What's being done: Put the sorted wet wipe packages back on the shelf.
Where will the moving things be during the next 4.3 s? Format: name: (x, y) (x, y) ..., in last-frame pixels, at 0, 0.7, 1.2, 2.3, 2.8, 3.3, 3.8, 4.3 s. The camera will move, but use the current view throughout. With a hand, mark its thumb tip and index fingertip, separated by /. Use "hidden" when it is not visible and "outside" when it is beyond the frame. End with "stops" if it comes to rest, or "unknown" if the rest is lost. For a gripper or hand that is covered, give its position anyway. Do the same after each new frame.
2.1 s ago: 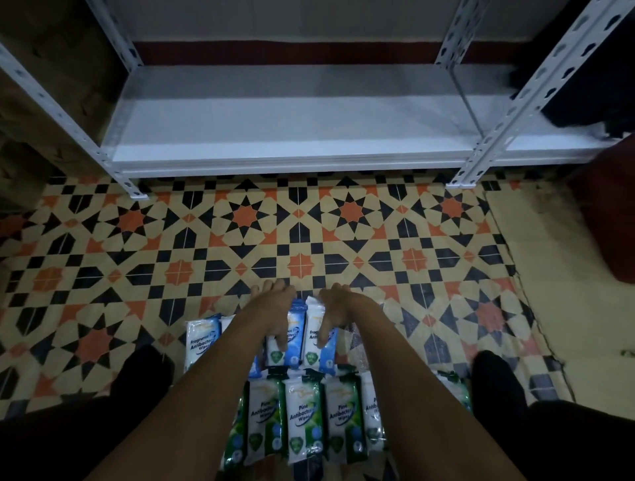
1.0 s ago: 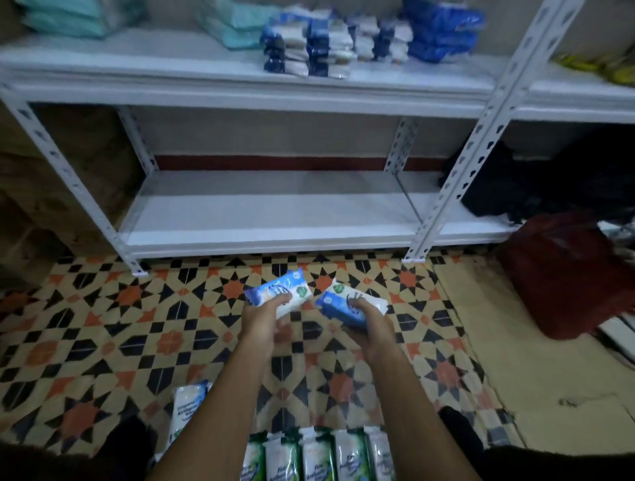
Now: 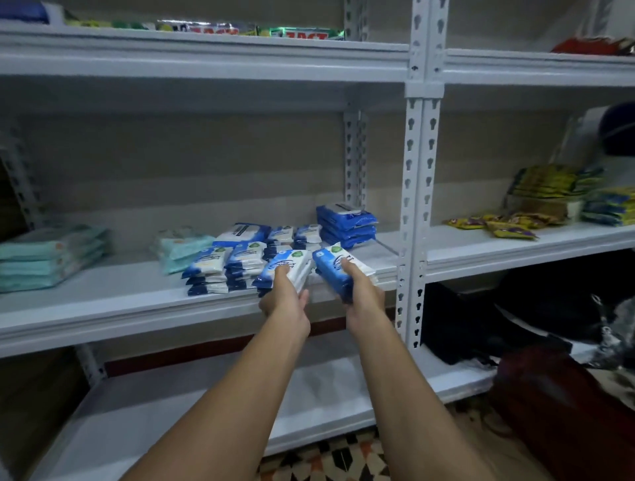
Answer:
blue and white wipe pack stack: (342, 270) (315, 258) (315, 255) hidden hidden hidden hidden hidden
left hand: (289, 264)/(291, 279) (279, 263)/(276, 277) (274, 265)/(278, 261) outside outside outside outside outside
right hand: (334, 258)/(344, 275) (320, 260)/(335, 269) (319, 270)/(336, 262) outside outside outside outside outside

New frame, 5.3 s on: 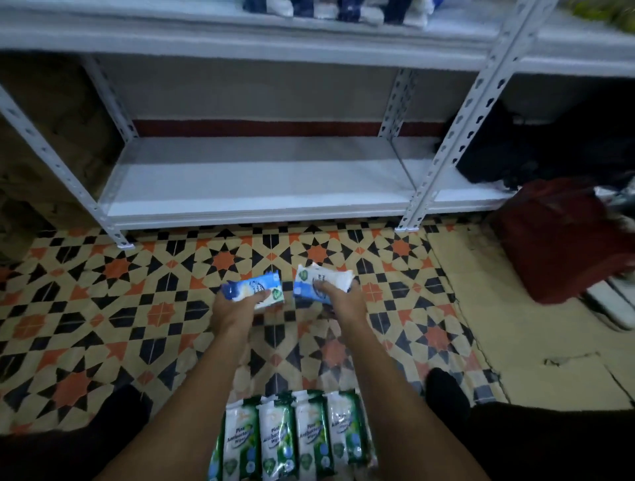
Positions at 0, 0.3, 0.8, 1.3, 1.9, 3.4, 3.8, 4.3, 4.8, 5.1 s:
blue and white wipe pack stack: (254, 292) (285, 192) outside outside outside hidden hidden hidden hidden hidden
blue and white wipe pack stack: (321, 284) (387, 172) (518, 12) (506, 4) outside hidden hidden hidden hidden hidden
green and white wipe pack stack: (379, 411) (379, 411) (379, 411) (379, 411) (379, 411) (379, 411) (379, 411) (381, 426) (386, 416) (360, 347)
green and white wipe pack stack: (410, 416) (410, 416) (410, 416) (410, 416) (410, 416) (410, 416) (410, 416) (412, 430) (414, 414) (386, 341)
left hand: (275, 290)/(245, 291) (302, 186)/(294, 196) outside/(445, 6) outside outside/(459, 8) (348, 297)/(349, 302) (375, 426)/(366, 374) (378, 442)/(370, 379) (388, 437)/(376, 378) (361, 362)/(350, 324)
right hand: (313, 285)/(329, 280) (385, 170)/(387, 183) outside/(505, 23) outside/(493, 6) (518, 13)/(513, 29) (371, 238)/(366, 242) (402, 409)/(380, 368) (414, 433)/(387, 381) (415, 424)/(406, 402) (388, 359)/(389, 320)

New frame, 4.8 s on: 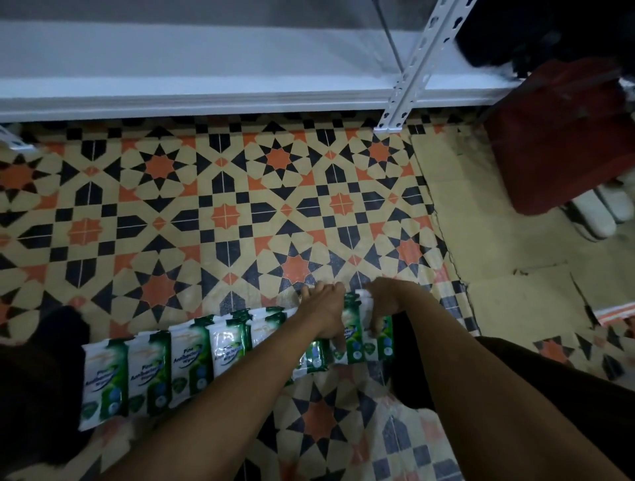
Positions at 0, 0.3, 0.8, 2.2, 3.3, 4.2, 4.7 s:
green and white wipe pack stack: (347, 330) (321, 264) (184, 259) hidden hidden outside outside
green and white wipe pack stack: (376, 327) (352, 257) (210, 255) outside outside outside outside
left hand: (347, 350)/(339, 294) (321, 280)/(311, 239) (192, 280)/(177, 237) outside unknown
right hand: (376, 337)/(370, 315) (352, 275)/(357, 234) (231, 266)/(220, 225) outside unknown

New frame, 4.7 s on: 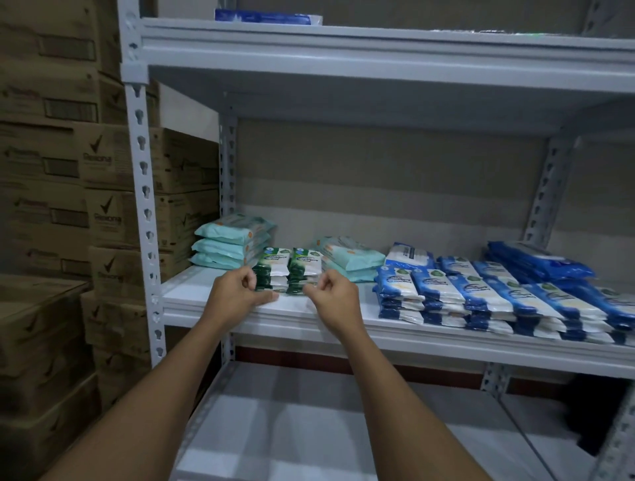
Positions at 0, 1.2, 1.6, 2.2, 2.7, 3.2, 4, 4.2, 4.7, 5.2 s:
green and white wipe pack stack: outside outside outside outside outside outside outside outside outside (208, 377)
green and white wipe pack stack: hidden hidden hidden hidden hidden outside outside outside outside (324, 431)
left hand: (280, 296)/(252, 290) (287, 311)/(291, 291) outside unknown
right hand: (306, 289)/(319, 291) (326, 305)/(316, 295) outside outside outside outside outside outside outside (310, 418)/(319, 431)

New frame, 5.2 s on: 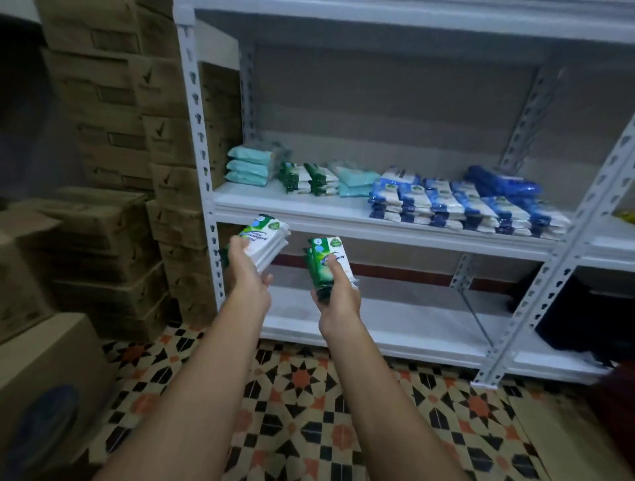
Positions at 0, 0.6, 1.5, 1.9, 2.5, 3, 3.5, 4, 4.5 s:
green and white wipe pack stack: (260, 241) (230, 190) (229, 181) stops
green and white wipe pack stack: (330, 264) (285, 196) (259, 184) stops
left hand: (251, 239)/(263, 244) (230, 180)/(241, 190) (228, 186)/(230, 189) (225, 181)/(229, 186) (229, 199)/(239, 205) (292, 356)/(294, 361) outside outside outside
right hand: (322, 259)/(327, 270) (277, 188)/(285, 207) (262, 177)/(273, 191) (265, 193)/(266, 199) (275, 225)/(273, 218) (349, 385)/(351, 399) outside outside outside

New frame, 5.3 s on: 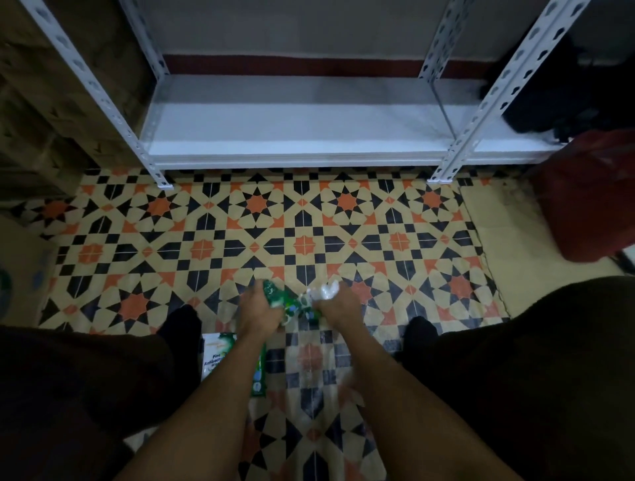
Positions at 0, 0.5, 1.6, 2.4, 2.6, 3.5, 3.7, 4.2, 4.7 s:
green and white wipe pack stack: (215, 354) hidden hidden hidden hidden (217, 374) (221, 372) (229, 383) (272, 309)
green and white wipe pack stack: (257, 372) (257, 372) hidden hidden hidden (237, 365) (240, 362) (253, 382) (279, 305)
green and white wipe pack stack: (281, 300) (220, 166) outside outside outside hidden hidden hidden hidden
green and white wipe pack stack: (320, 298) (307, 162) outside outside outside hidden hidden hidden hidden
left hand: (282, 312)/(270, 289) (217, 168)/(225, 170) outside outside outside (206, 371)/(224, 325) (210, 357)/(223, 330) (216, 394)/(236, 344) (264, 330)/(270, 289)
right hand: (310, 300)/(330, 293) (302, 177)/(294, 177) outside outside (239, 2)/outside (248, 374)/(260, 336) (244, 370)/(255, 327) (257, 389)/(266, 347) (297, 314)/(292, 285)

